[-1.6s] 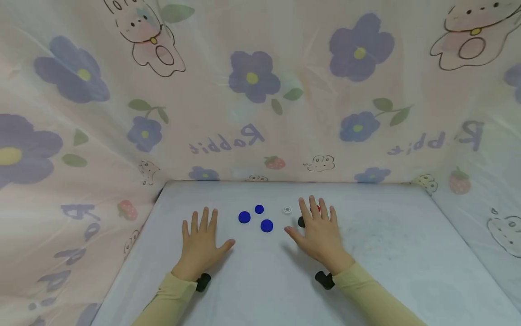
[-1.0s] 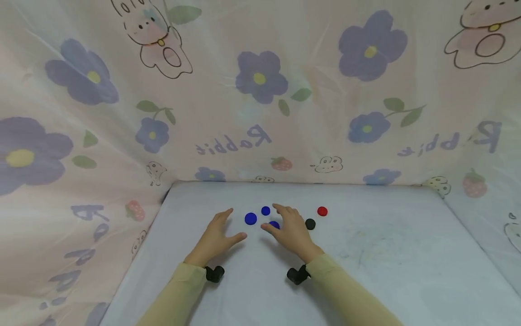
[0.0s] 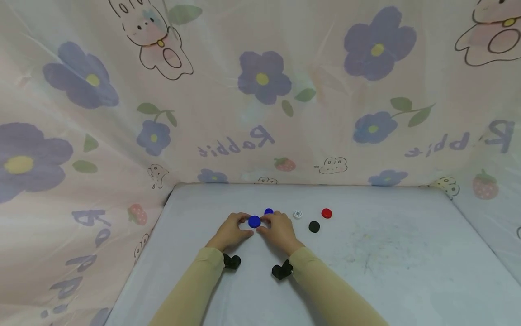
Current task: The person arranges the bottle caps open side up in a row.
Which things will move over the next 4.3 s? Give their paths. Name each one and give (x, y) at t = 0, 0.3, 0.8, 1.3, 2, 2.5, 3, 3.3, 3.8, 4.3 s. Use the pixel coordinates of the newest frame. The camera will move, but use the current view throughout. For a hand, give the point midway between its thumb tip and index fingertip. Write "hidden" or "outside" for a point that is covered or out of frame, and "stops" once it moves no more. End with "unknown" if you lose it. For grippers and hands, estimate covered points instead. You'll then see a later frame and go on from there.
large blue bottle cap: (254, 222) (255, 224) (255, 226) (255, 227) (255, 236) (250, 240) (249, 242) (250, 245) (253, 248) (253, 249)
left hand: (254, 226) (254, 228) (254, 229) (253, 229) (252, 239) (248, 239) (247, 242) (246, 245) (251, 251) (251, 252)
right hand: (261, 226) (260, 227) (260, 228) (259, 229) (259, 240) (258, 246) (256, 243) (255, 248) (257, 251) (258, 252)

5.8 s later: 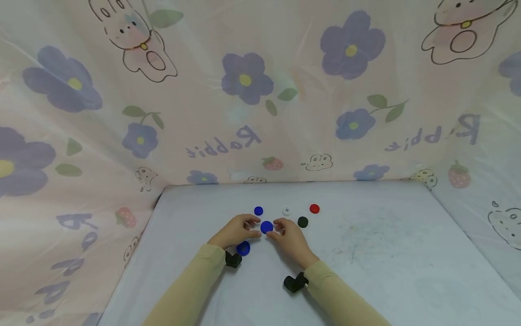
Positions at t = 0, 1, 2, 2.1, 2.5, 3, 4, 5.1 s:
large blue bottle cap: (266, 227) (265, 228) (259, 226) (257, 226) (256, 224) (257, 227) (255, 226) (256, 247)
left hand: (263, 230) (263, 231) (257, 230) (256, 230) (256, 228) (256, 226) (255, 224) (255, 250)
right hand: (273, 230) (271, 232) (264, 230) (264, 229) (263, 229) (263, 228) (260, 230) (261, 250)

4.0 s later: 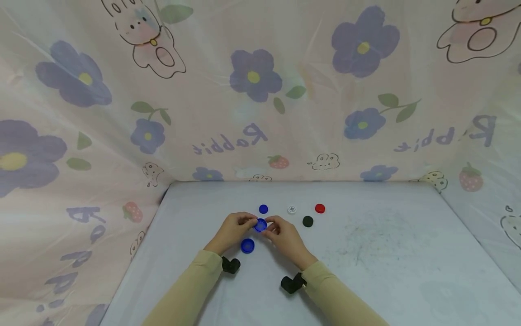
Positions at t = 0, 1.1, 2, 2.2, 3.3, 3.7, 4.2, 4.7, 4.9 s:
large blue bottle cap: (260, 225) (260, 246) stops
left hand: (260, 222) (260, 248) (257, 247) (254, 233) (263, 215) (262, 219) stops
right hand: (265, 228) (265, 249) (265, 249) (266, 239) (268, 213) (267, 217) stops

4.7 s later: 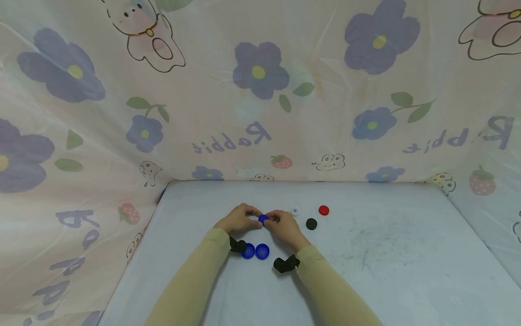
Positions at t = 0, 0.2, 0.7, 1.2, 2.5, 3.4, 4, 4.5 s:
small blue bottle cap: (263, 218) (263, 219) (263, 226) (265, 233) (268, 232) (272, 237) (275, 249) (274, 251)
left hand: (265, 223) (263, 222) (264, 228) (267, 235) (268, 232) (273, 241) (277, 254) (275, 256)
right hand: (267, 221) (266, 221) (267, 227) (270, 235) (274, 235) (276, 238) (277, 253) (279, 255)

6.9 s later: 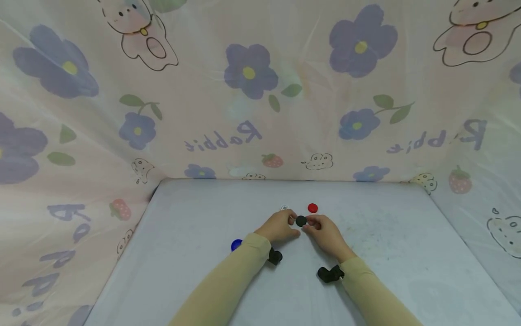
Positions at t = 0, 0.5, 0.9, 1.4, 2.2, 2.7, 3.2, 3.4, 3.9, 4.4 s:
black bottle cap: (301, 221) (298, 226) (295, 224) (280, 230) stops
left hand: (301, 228) (299, 231) (295, 230) (282, 234) (277, 231) (277, 228) (276, 227) (277, 227) (276, 226) (277, 234)
right hand: (308, 225) (304, 229) (300, 228) (286, 234) stops

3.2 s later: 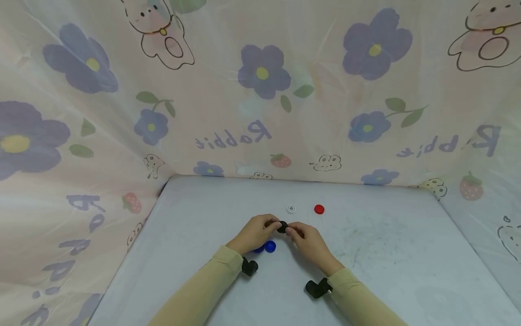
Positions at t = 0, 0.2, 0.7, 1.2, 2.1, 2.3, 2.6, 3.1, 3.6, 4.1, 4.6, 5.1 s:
black bottle cap: (282, 226) (283, 227) (282, 227) (284, 228) (283, 242) (282, 244) stops
left hand: (284, 226) (284, 226) (283, 225) (284, 233) (283, 246) (283, 249) (282, 251) (282, 251) (287, 217) stops
right hand: (288, 231) (287, 230) (288, 230) (289, 232) (286, 247) (286, 248) (287, 250) (287, 250) (295, 220) (298, 213) (297, 215) (293, 218)

